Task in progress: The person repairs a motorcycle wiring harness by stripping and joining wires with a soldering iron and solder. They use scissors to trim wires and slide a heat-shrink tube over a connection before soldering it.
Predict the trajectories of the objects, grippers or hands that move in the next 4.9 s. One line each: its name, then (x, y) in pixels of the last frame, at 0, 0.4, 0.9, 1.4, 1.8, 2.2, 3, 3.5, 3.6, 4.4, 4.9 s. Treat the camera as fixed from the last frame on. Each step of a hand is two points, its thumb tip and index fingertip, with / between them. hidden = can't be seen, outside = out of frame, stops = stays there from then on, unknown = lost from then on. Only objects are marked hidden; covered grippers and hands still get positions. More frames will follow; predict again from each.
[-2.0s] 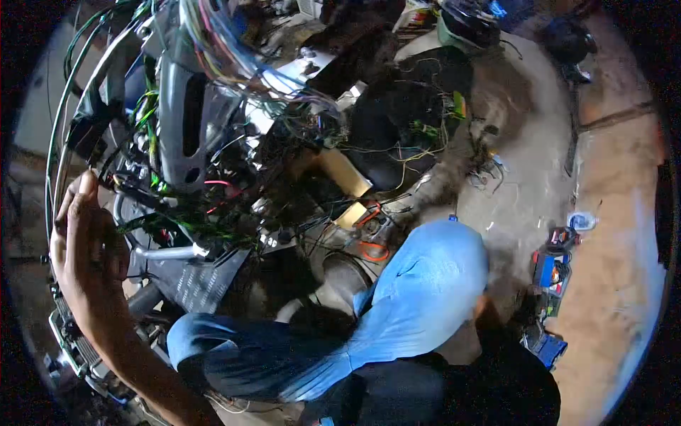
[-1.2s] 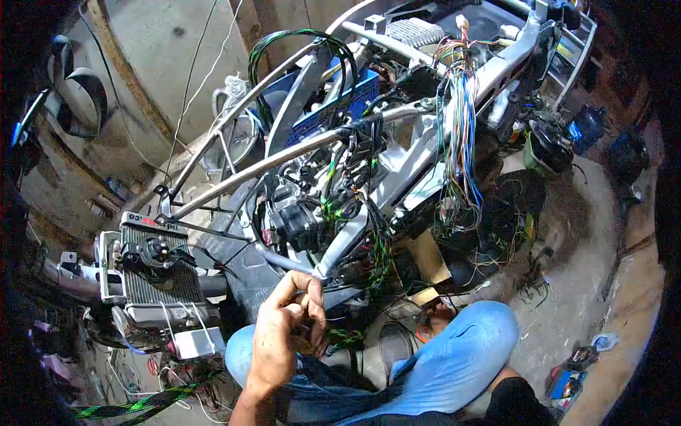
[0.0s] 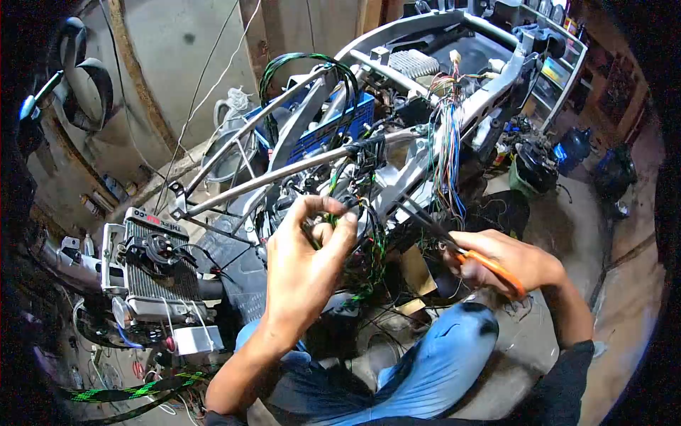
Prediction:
orange-handled scissors: (460, 249) (422, 231) (417, 225) (412, 225) (410, 225) (411, 223) (452, 248) (513, 319) (497, 340) (436, 405) hidden
blue-handled soldering iron: (480, 327) (480, 327) (480, 327) (480, 327) (480, 327) (480, 327) (480, 327) (480, 327) (480, 327) (480, 327) (510, 308)
green and black braided wire: (340, 226) (330, 206) (330, 202) (332, 202) (333, 201) (332, 202) (335, 241) hidden hidden hidden (347, 379)
left hand: (351, 223)/(340, 220) (344, 204)/(333, 200) (346, 200)/(336, 195) (345, 200)/(335, 195) (346, 199)/(336, 193) (346, 199)/(336, 196) (324, 204)/(315, 199) (347, 191)/(339, 190) (351, 186)/(342, 186) (251, 322)/(247, 292) (343, 342)/(334, 340)
right hand: (458, 276)/(462, 268) (406, 240)/(434, 252) (395, 233)/(430, 248) (391, 234)/(423, 246) (392, 235)/(420, 247) (390, 234)/(426, 245) (451, 276)/(457, 257) (515, 315)/(502, 320) (494, 339)/(491, 337) (474, 356)/(468, 358) (496, 313)/(497, 313)

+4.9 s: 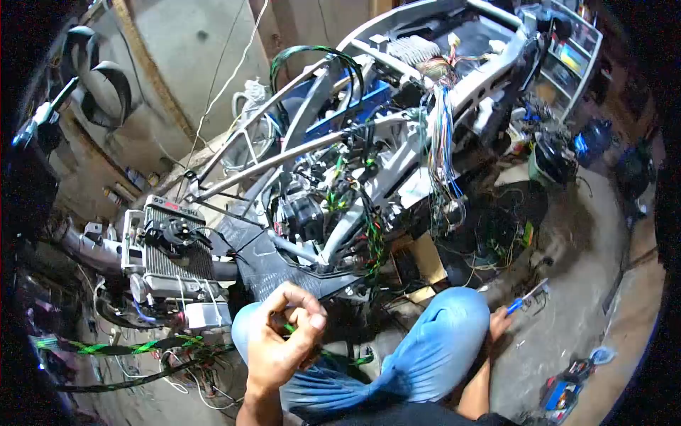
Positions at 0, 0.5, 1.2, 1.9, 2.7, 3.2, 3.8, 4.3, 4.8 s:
blue-handled soldering iron: (520, 301) (499, 167) (405, 211) (402, 217) (404, 214) (407, 212) (409, 221) (409, 216) (404, 217)
green and black braided wire: (325, 350) (371, 276) (334, 241) (352, 246) (361, 246) (365, 242) (369, 251) (377, 262) (372, 260)
small yellow solder spool: hidden hidden (311, 265) (334, 278) (345, 285) (344, 284) hidden hidden hidden
black heat-shrink tube: hidden hidden (292, 207) (320, 225) (337, 224) (345, 231) (354, 240) (371, 248) (361, 249)
left hand: (323, 313)/(316, 311) (364, 230)/(358, 232) (287, 216)/(300, 203) (320, 234)/(329, 222) (335, 233)/(343, 228) (337, 232)/(346, 228) (353, 246)/(355, 241) (370, 257)/(364, 243) (365, 253)/(356, 241)
right hand: (506, 306)/(507, 307) (476, 216)/(459, 228) (371, 257)/(371, 248) (372, 261)/(371, 247) (370, 262)/(374, 244) (378, 253)/(380, 243) (377, 260)/(383, 248) (385, 261)/(380, 250) (377, 264)/(378, 256)

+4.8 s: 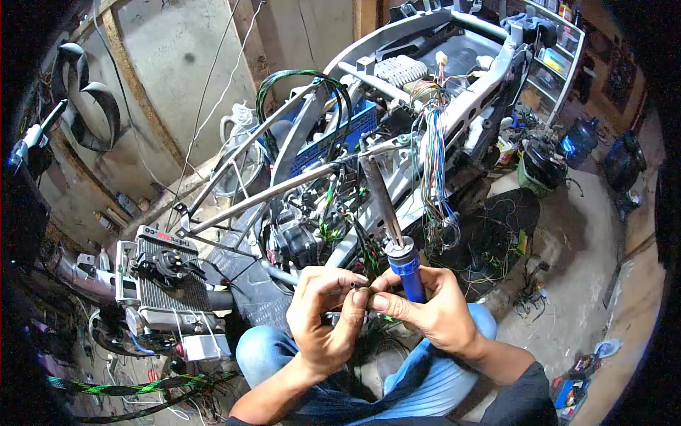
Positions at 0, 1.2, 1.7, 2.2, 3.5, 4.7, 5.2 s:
blue-handled soldering iron: (400, 249) (403, 262) (419, 317) (397, 364) (388, 374) (395, 372) (394, 368)
green and black braided wire: (370, 295) (378, 310) (386, 351) (376, 388) (365, 393) (361, 382) (358, 380)
left hand: (363, 289)/(353, 277) (377, 311)/(374, 303) (380, 351)/(382, 343) (371, 391)/(367, 382) (370, 400)/(363, 394) (375, 403)/(368, 394) (369, 402)/(364, 395)
right hand: (375, 300)/(375, 290) (384, 312)/(375, 299) (384, 349)/(382, 343) (375, 387)/(370, 384) (371, 399)/(367, 394) stops

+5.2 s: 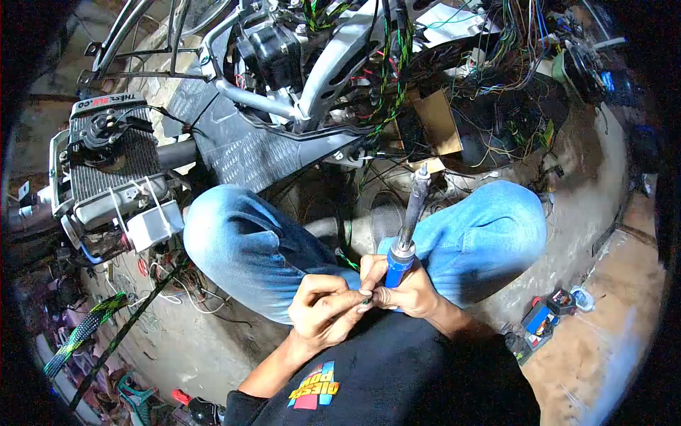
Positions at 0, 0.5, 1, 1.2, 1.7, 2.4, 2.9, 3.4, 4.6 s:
blue-handled soldering iron: (403, 247) (614, 224) (553, 258) (514, 262) (515, 265) (516, 272) stops
green and black braided wire: (353, 265) (290, 250) (270, 244) (280, 247) (286, 238) (355, 247) (381, 237) (382, 240) (418, 266)
small yellow solder spool: hidden (263, 288) (244, 286) (253, 283) (256, 270) hidden hidden hidden hidden
black heat-shrink tube: hidden (244, 232) (214, 209) (222, 206) (229, 203) (321, 216) (358, 225) (366, 217) hidden
left hand: (367, 300)/(361, 291) (210, 229)/(237, 219) (189, 222)/(219, 199) (194, 216)/(227, 196) (198, 202)/(227, 182) (326, 230)/(337, 219) (372, 236)/(375, 228) (371, 232)/(370, 228) (423, 269)/(425, 239)
right hand: (369, 298)/(362, 291) (611, 251)/(591, 208) (547, 245)/(542, 248) (497, 244)/(494, 247) (551, 252)/(562, 246) (359, 259)/(358, 257) (380, 249)/(367, 242) (398, 233)/(389, 211) (433, 270)/(437, 243)

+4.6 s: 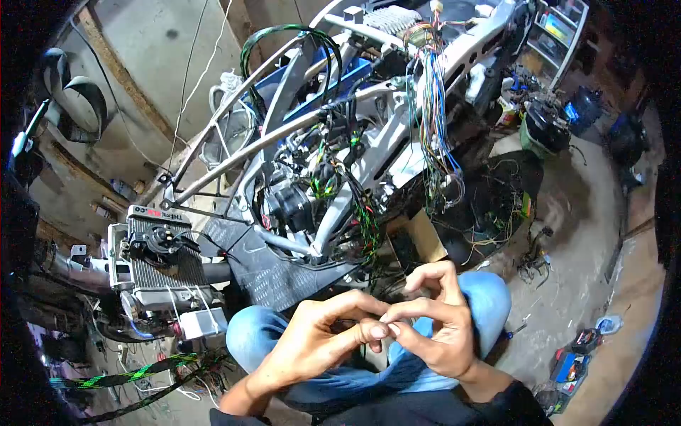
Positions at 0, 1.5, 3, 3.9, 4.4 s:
green and black braided wire: (383, 328) (336, 273) (362, 320) (372, 325) (380, 324)
small yellow solder spool: hidden (316, 299) (355, 347) (341, 348) (350, 342)
left hand: (383, 327)/(387, 315) (305, 247)/(313, 247) (340, 315)/(344, 313) (347, 312)/(349, 318) (360, 306)/(360, 313)
right hand: (393, 330)/(390, 315) (337, 332)/(338, 302) (349, 361)/(353, 344) (514, 330)/(513, 330) (500, 334)/(497, 338)

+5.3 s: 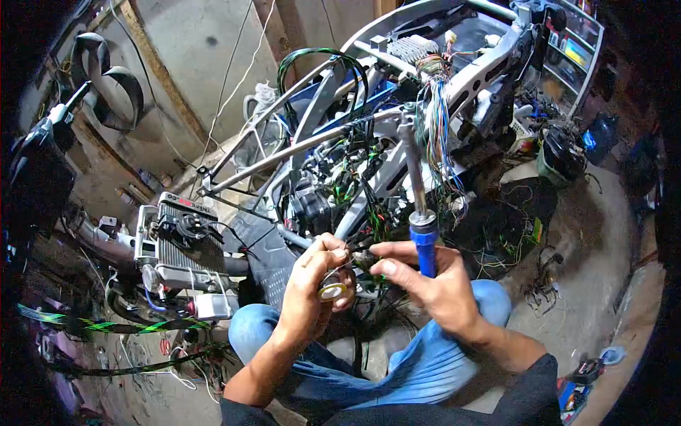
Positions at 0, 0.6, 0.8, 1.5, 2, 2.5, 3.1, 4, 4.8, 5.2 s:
blue-handled soldering iron: (424, 222) (420, 236) (422, 240) (391, 311) stops
green and black braided wire: (363, 259) (376, 274) (347, 282) (312, 262) stops
small yellow solder spool: (334, 290) (349, 309) (314, 301) (287, 291) stops
left hand: (341, 251)/(342, 258) (364, 275)/(365, 284) (325, 268)/(329, 277) (297, 266)/(292, 276) stops
right hand: (389, 264)/(381, 254) (387, 275)/(384, 274) (415, 272)/(408, 261) (395, 322)/(397, 307) (394, 322)/(398, 309) stops

